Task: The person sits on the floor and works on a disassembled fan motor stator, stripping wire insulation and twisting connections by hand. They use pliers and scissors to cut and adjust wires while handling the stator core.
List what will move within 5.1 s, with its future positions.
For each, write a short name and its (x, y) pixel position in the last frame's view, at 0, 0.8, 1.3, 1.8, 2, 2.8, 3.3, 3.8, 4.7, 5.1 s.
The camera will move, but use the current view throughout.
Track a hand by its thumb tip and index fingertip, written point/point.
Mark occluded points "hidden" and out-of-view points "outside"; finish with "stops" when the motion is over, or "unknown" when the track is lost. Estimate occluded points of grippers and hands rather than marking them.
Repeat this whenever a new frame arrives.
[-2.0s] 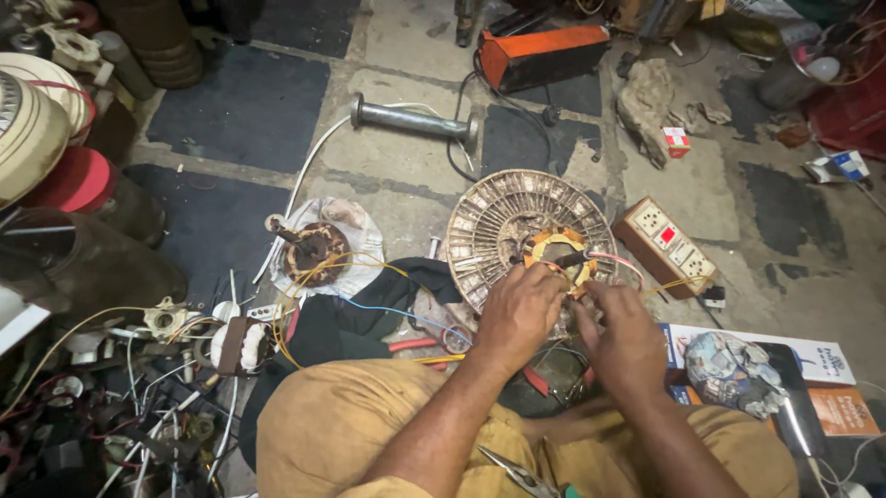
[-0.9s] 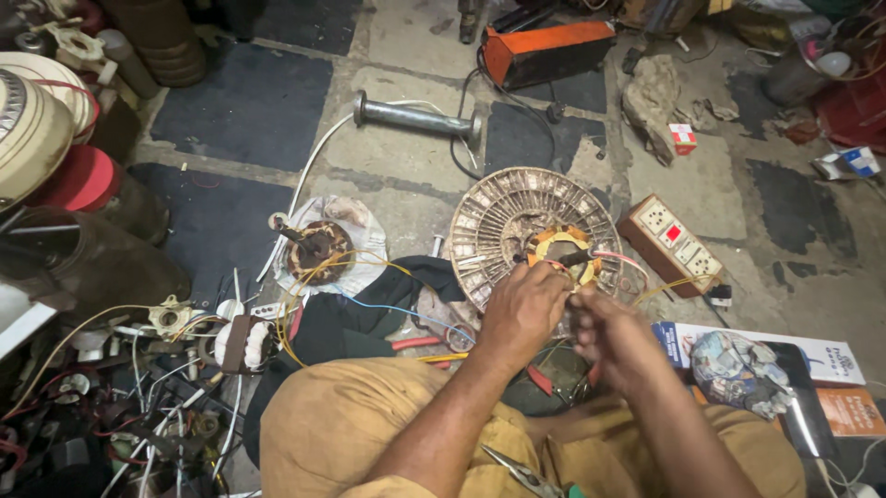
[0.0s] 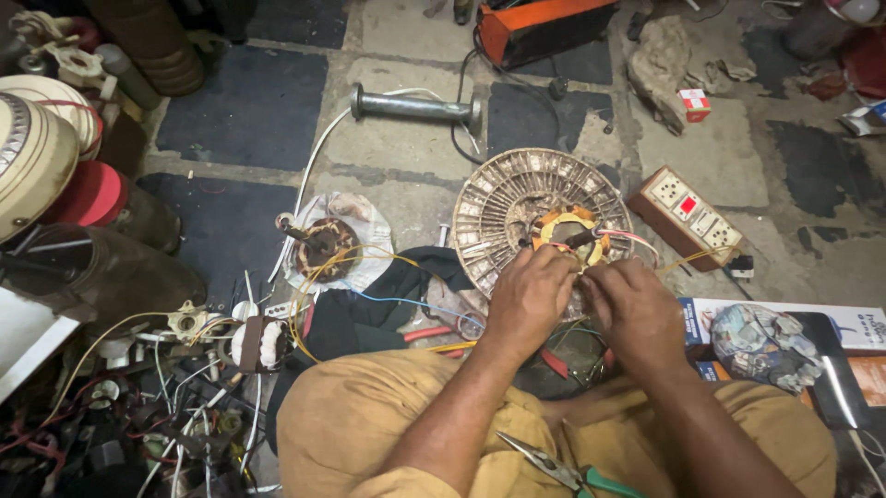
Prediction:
left hand: (572, 279)/(574, 268) (571, 280)/(575, 267) (573, 282)/(575, 267) (572, 278)/(575, 266) (569, 276)/(573, 262) (570, 274)/(573, 262) (567, 271)/(570, 258) (572, 267)/(575, 255) (562, 249)/(566, 241) (562, 251)/(565, 243)
right hand: (589, 290)/(592, 274) (587, 272)/(588, 281) (591, 281)/(587, 281) (589, 278)/(595, 276) (593, 273)/(586, 279) (589, 283)/(596, 278) (589, 264)/(579, 269) (589, 264)/(593, 263) (578, 261)/(574, 252) (574, 266)/(572, 257)

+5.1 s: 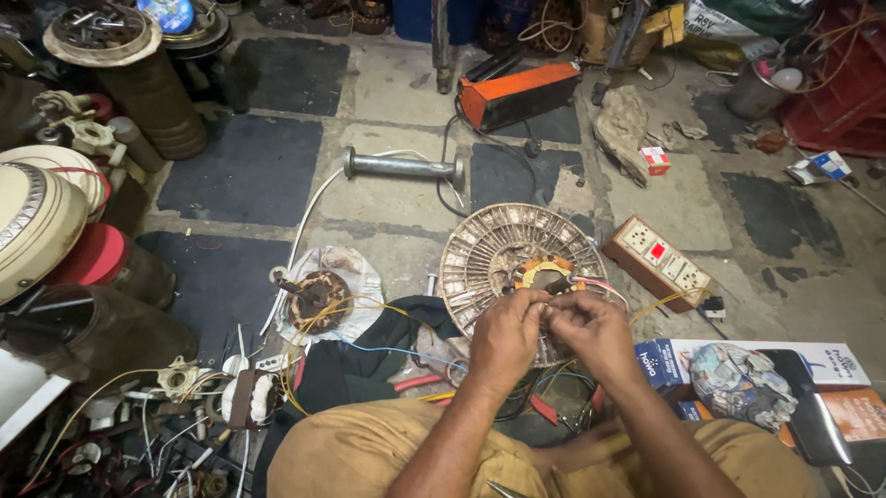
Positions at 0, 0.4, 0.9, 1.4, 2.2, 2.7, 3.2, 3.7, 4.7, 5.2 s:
left hand: (539, 305)/(542, 297) (541, 306)/(543, 297) (528, 319)/(522, 295) (529, 309)/(530, 295) (527, 306)/(528, 290) (531, 306)/(533, 289) (529, 302)/(528, 286) (528, 302)/(529, 288) (527, 299)/(530, 283) (525, 295)/(523, 285)

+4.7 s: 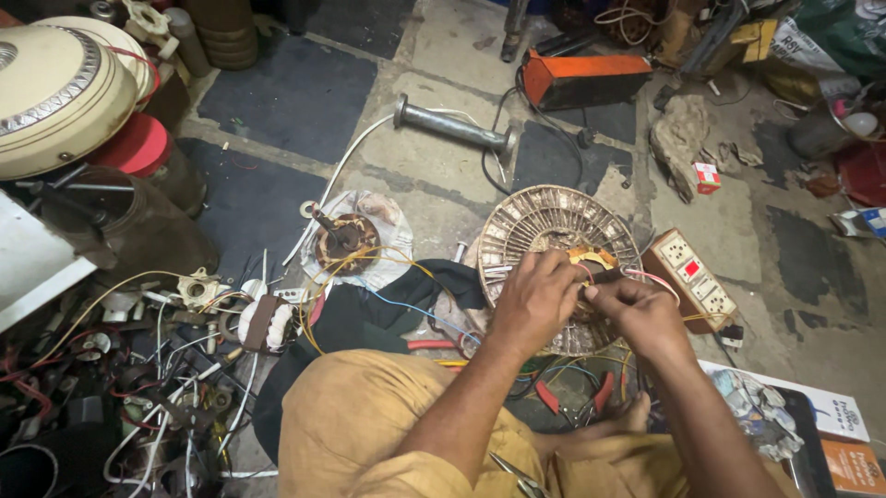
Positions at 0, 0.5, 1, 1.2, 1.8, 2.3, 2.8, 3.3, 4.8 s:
left hand: (578, 288)/(584, 273) (575, 284)/(575, 273) (572, 285)/(578, 269) (570, 283)/(570, 269) (577, 304)/(575, 294) (576, 303)/(575, 295) (574, 305)/(572, 300) (573, 302)/(574, 291) (566, 279)/(575, 271)

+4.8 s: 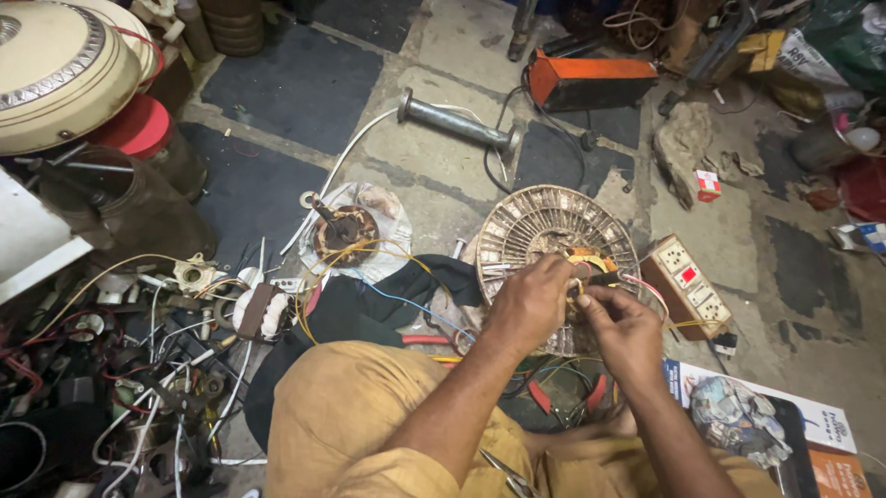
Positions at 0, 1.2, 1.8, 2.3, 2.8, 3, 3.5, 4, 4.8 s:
left hand: (568, 281)/(578, 273) (564, 304)/(568, 291) (563, 301)/(563, 294) (567, 300)/(565, 294) (577, 283)/(587, 276) (575, 284)/(588, 274) (569, 279)/(579, 272) (569, 291)/(592, 278) (532, 286)/(551, 260)
right hand: (585, 301)/(583, 294) (583, 294)/(584, 289) (584, 299)/(581, 294) (581, 295)/(581, 290) (581, 302)/(582, 293) (579, 299)/(583, 293) (577, 304)/(581, 298) (577, 306)/(580, 298) (604, 351)/(621, 313)

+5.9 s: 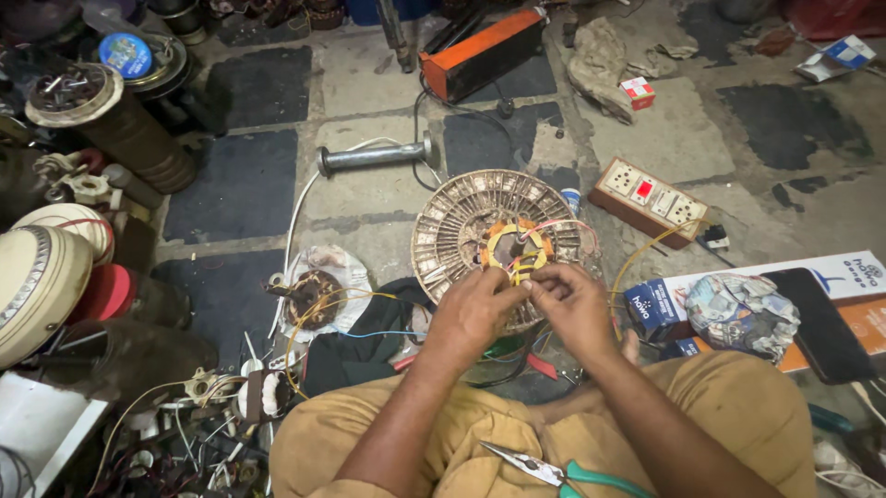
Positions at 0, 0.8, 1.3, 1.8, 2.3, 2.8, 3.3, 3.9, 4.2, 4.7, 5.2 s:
left hand: (504, 306)/(528, 288) (526, 299)/(535, 280) (517, 298)/(525, 294) (520, 295)/(525, 285) (519, 297)/(523, 287) stops
right hand: (529, 286)/(534, 279) (549, 303)/(552, 298) (556, 292)/(557, 291) (540, 312)/(540, 312) (544, 307)/(542, 293) (550, 299)/(540, 307) (555, 291)/(551, 304) (550, 298)/(553, 289) (553, 295)/(553, 287) (550, 298)/(550, 296) (548, 308)/(551, 296)

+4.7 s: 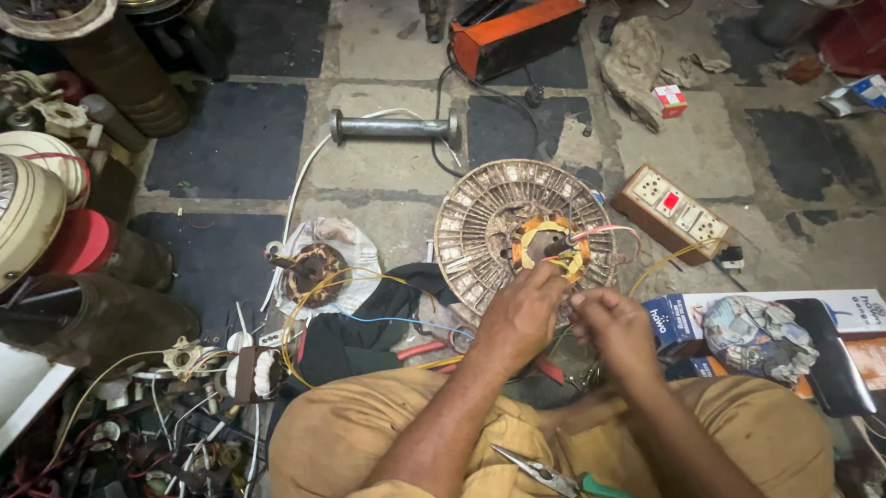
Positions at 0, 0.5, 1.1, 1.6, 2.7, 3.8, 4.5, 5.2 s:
fan motor stator with copper coils and wire leads: (550, 248) (550, 249) (552, 248) (552, 247) (551, 247) (542, 246) (290, 317) (290, 317)
left hand: (555, 304)/(563, 291) (555, 301)/(563, 289) (555, 304)/(565, 290) (555, 303)/(563, 289) (555, 303)/(564, 287) (548, 301)/(556, 287) (381, 448)/(370, 432) (542, 438)/(539, 425)
right hand: (583, 299)/(583, 297) (582, 310)/(587, 298) (580, 305)/(581, 301) (583, 306)/(584, 305) (577, 296)/(575, 301) (602, 322)/(592, 339) (448, 446)/(445, 436) (515, 470)/(517, 459)

